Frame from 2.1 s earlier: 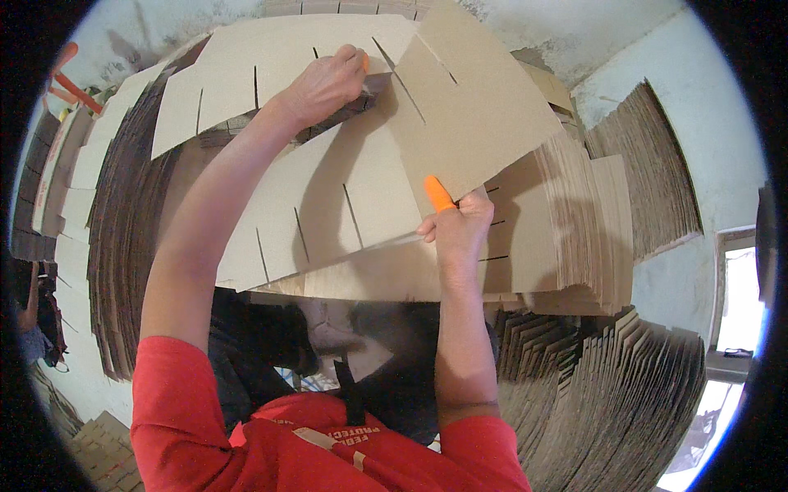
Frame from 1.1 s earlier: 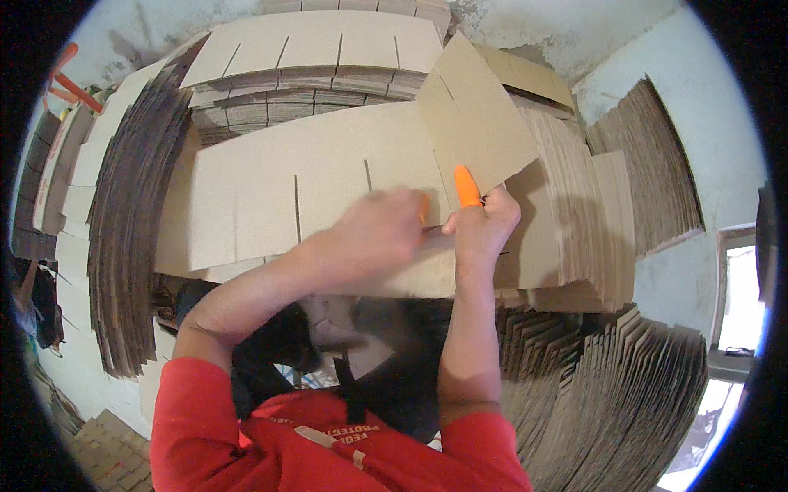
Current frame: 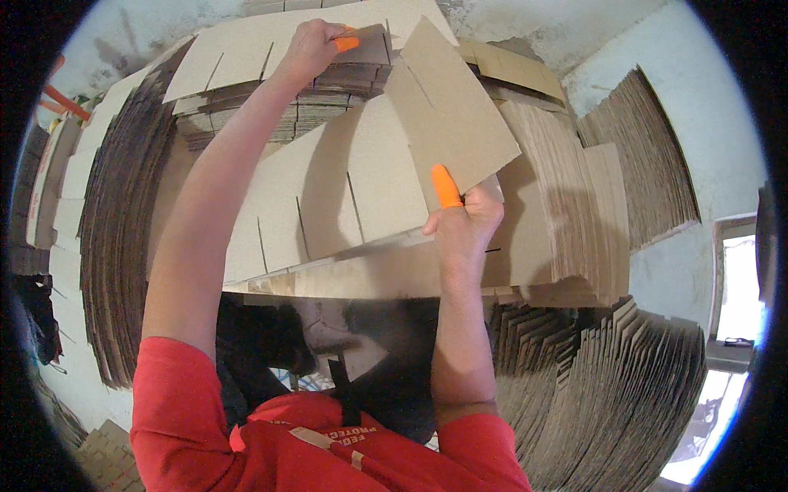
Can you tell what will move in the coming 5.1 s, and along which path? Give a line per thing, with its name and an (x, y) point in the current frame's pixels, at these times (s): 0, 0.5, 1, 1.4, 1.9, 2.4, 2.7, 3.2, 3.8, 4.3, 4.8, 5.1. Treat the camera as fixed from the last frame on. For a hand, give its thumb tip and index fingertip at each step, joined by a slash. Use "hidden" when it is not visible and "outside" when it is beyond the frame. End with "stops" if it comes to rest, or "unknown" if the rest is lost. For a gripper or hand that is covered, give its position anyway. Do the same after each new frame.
cardboard partition grid: (376, 172) (376, 173) (309, 212) (323, 249) (265, 243) (293, 226) (301, 209) (309, 202) (309, 202) (264, 206) (251, 208) (254, 207)
long slotted cardboard strip: (326, 178) (326, 179) (315, 200) (305, 220) (237, 219) (270, 201) (281, 188) (280, 184) (280, 184) (244, 191) (236, 197) (236, 195)
long slotted cardboard strip: (283, 43) (290, 61) (247, 182) (294, 196) (219, 196) (258, 168) (266, 152) (265, 143) (265, 143) (238, 149) (228, 157) (227, 154)
short slotted cardboard sheet: hidden hidden hidden hidden hidden hidden hidden (501, 189) (599, 112) (397, 172) (372, 186) (354, 198)
left hand: (346, 46)/(352, 36) (360, 74)/(365, 61) (359, 244)/(367, 180) (228, 281)/(220, 230) (154, 290)/(110, 259) (130, 248)/(144, 216) (125, 211)/(148, 188) (125, 214)/(138, 192) (196, 313)/(169, 285) (322, 273)/(317, 251) (320, 269)/(317, 261) (317, 267)/(320, 261)
right hand: (450, 198)/(440, 186) (443, 202)/(438, 188) (427, 199)/(452, 130) (406, 126)/(406, 110) (384, 184)/(413, 130) (458, 265)/(448, 248) (465, 267)/(456, 230) (536, 220)/(552, 205) (598, 189)/(639, 165) (498, 200)/(517, 101) (438, 215)/(433, 130) (390, 228)/(372, 156)

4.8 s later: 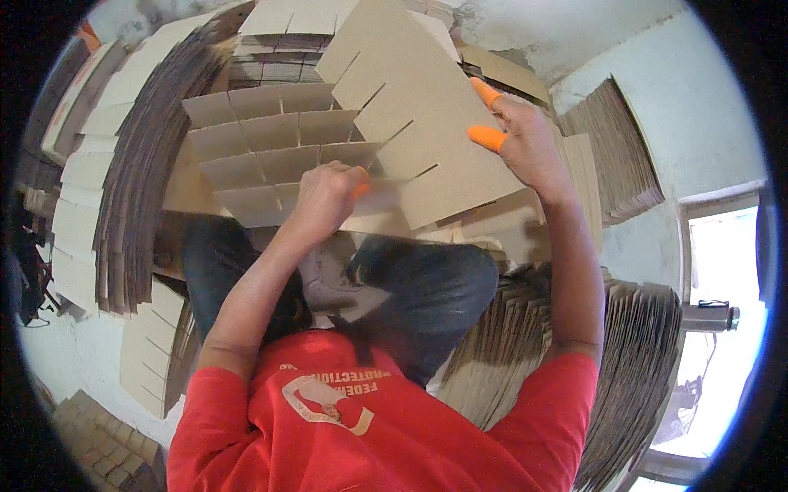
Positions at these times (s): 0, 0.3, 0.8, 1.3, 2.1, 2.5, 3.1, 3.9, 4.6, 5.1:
cardboard partition grid: (283, 150) (286, 150) (330, 147) (338, 145) (326, 145) (301, 138) (281, 143) (273, 144) (268, 145) (275, 145)
long slotted cardboard strip: (281, 130) (281, 129) (298, 125) (312, 125) hidden hidden hidden hidden hidden hidden
long slotted cardboard strip: (273, 101) (273, 99) (291, 96) (296, 96) hidden hidden hidden hidden hidden hidden
short slotted cardboard sheet: (419, 117) (395, 133) (376, 150) (383, 151) (376, 146) hidden hidden hidden hidden hidden
short slotted cardboard sheet: hidden hidden hidden hidden (559, 96) (460, 115) (374, 95) (357, 102) (347, 115) (323, 125)
left hand: (359, 186)/(358, 179) (357, 184)/(361, 179) (359, 185)/(362, 178) (360, 184)/(359, 177) (363, 186)/(360, 163) (299, 180)/(284, 145) (312, 190)/(311, 176) (305, 186)/(306, 184) (316, 192)/(315, 182) (313, 188)/(314, 177)
right hand: (468, 132)/(470, 79) (426, 150)/(421, 97) (404, 190)/(400, 171) (507, 185)/(530, 177) (605, 122)/(611, 121) (518, 139)/(518, 141) (444, 102)/(448, 50) (412, 108)/(417, 58) (401, 122)/(401, 68) (369, 153)/(342, 86)

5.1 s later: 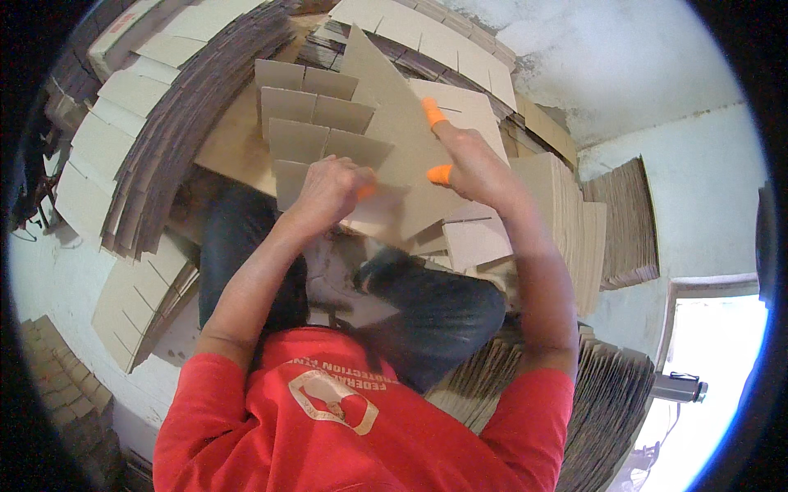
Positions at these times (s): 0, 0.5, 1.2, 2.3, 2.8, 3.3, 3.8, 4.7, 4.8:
cardboard partition grid: (326, 135) (345, 142) (351, 142) (300, 130) (297, 127) (298, 128) (307, 131) (364, 141) (366, 136)
short slotted cardboard sheet: (400, 135) (385, 154) (387, 150) hidden hidden hidden hidden hidden hidden
short slotted cardboard sheet: (470, 141) (470, 141) (487, 175) (380, 121) (363, 113) (349, 114) (322, 119) (333, 126) hidden
short slotted cardboard sheet: hidden hidden (469, 236) (469, 236) (469, 236) (469, 236) (469, 236) (470, 175) (471, 175)
left hand: (364, 190)/(369, 180) (366, 187)/(367, 179) (363, 190)/(363, 179) (314, 176)/(311, 170) (316, 179)/(316, 172) (322, 181)/(317, 177) (322, 181)/(319, 176) (322, 164)/(353, 101) (321, 145)/(363, 84)
right hand: (433, 175)/(428, 106) (403, 211)/(395, 173) (530, 181)/(521, 180) (419, 71)/(435, 19) (407, 70)/(418, 20) (396, 74)/(410, 35) (359, 110)/(361, 65) (492, 131)/(522, 113) (505, 156)/(532, 147)

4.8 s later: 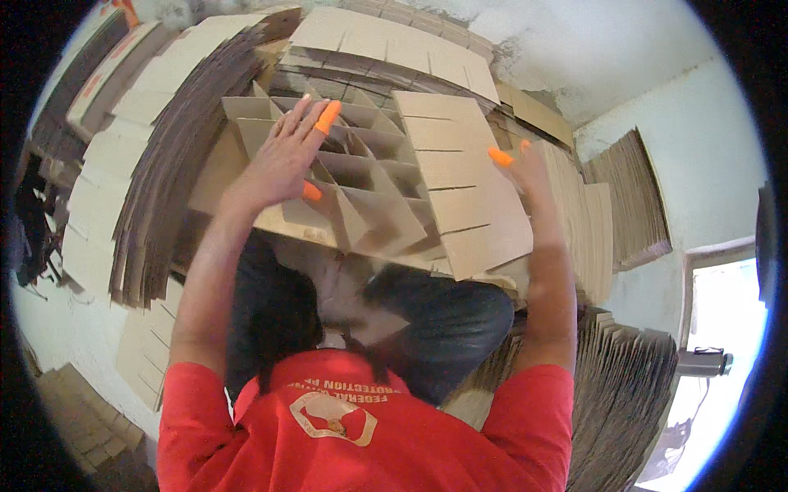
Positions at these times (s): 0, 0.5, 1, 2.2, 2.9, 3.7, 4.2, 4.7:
cardboard partition grid: (345, 160) (388, 143) (402, 64) (130, 139) hidden hidden hidden hidden
short slotted cardboard sheet: (462, 178) (529, 179) (603, 214) (575, 149) (555, 140) (529, 144) (547, 133) (525, 127)
long slotted cardboard strip: hidden hidden hidden (387, 49) (387, 49) (384, 51) (374, 88) (375, 154)
left hand: (302, 176)/(330, 109) (342, 129)/(375, 76) (317, 40)/(310, 27) (143, 151)/(140, 140) (370, 85)/(374, 52) (429, 70)/(434, 66) (427, 118)/(431, 114) (433, 214)/(441, 196)
right hand: (493, 154)/(520, 138) (577, 186)/(572, 188) (638, 229)/(632, 227) (577, 189)/(559, 175) (547, 180)/(544, 175) (526, 188)/(524, 181) (511, 190)/(513, 189) (491, 190)/(491, 174)

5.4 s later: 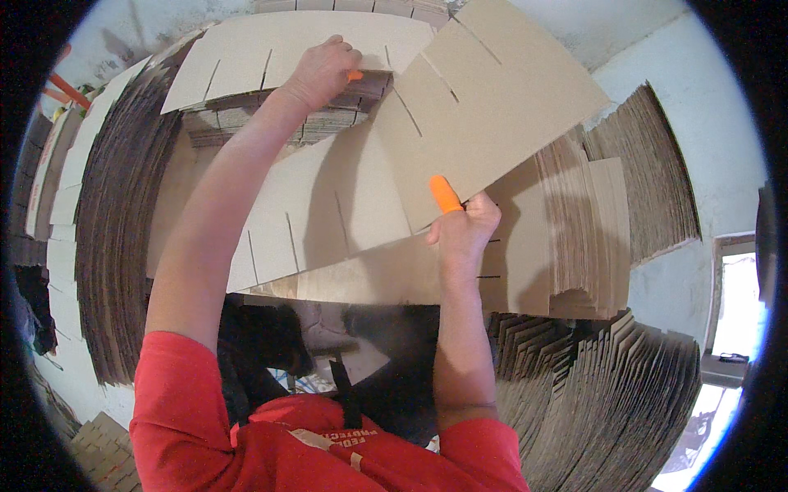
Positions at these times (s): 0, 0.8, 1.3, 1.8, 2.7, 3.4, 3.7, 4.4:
short slotted cardboard sheet: (480, 111) (481, 102) (475, 108) (461, 115) (455, 119) stops
long slotted cardboard strip: (320, 209) (323, 228) hidden hidden hidden hidden hidden hidden
long slotted cardboard strip: (295, 52) (298, 122) (330, 211) (326, 199) (325, 255) hidden hidden hidden
long slotted cardboard strip: hidden (305, 40) (305, 40) (300, 51) (299, 146) (335, 182) (334, 182) (337, 188)
long slotted cardboard strip: hidden hidden hidden hidden (306, 40) (293, 49) (292, 53) (290, 73)
left hand: (346, 71)/(353, 60) (367, 158)/(377, 137) (390, 135)/(373, 83) (347, 74)/(353, 64) (372, 198)/(387, 171) (348, 55)/(355, 42) (346, 50)/(355, 45) (354, 60)/(371, 38)
right hand: (452, 207)/(446, 200) (451, 200)/(447, 206) (448, 205)/(437, 183) (443, 212)/(432, 192) (453, 195)/(450, 185) (461, 209)/(454, 202) stops

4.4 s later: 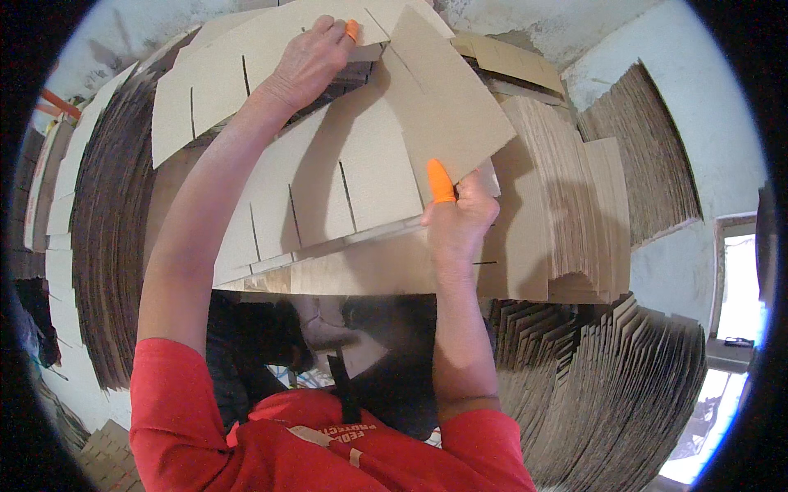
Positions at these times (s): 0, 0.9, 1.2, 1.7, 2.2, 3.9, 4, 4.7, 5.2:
short slotted cardboard sheet: (443, 105) (379, 191) (406, 182) (413, 200) (413, 200) hidden hidden hidden hidden
long slotted cardboard strip: hidden (322, 292) (297, 223) (301, 264) stops
long slotted cardboard strip: hidden (205, 404) (212, 277) (233, 312) stops
long slotted cardboard strip: (320, 178) (286, 233) (263, 194) (281, 182) (281, 182) (232, 194) (231, 194) (246, 192) (246, 192)
long slotted cardboard strip: (271, 68) (274, 185) (251, 175) (257, 163) (257, 163) (257, 163) (257, 163) (215, 158) (211, 155)
short slotted cardboard sheet: hidden hidden hidden (499, 181) (601, 144) (404, 179) (402, 179) (400, 158) (367, 173)
left hand: (336, 51)/(352, 27) (232, 234)/(212, 187) (176, 249)/(138, 207) (147, 222)/(122, 197) (251, 244)/(240, 205) (272, 228)/(271, 225) (274, 229)/(271, 224) (252, 133)/(252, 126) (257, 133)/(253, 129)
right hand: (444, 189)/(444, 193) (364, 116)/(364, 104) (375, 128)/(372, 104) (539, 237)/(555, 217) (607, 215)/(639, 202) (486, 213)/(498, 134) (478, 210)/(491, 130) (493, 209)/(507, 134) (428, 220)/(406, 149)

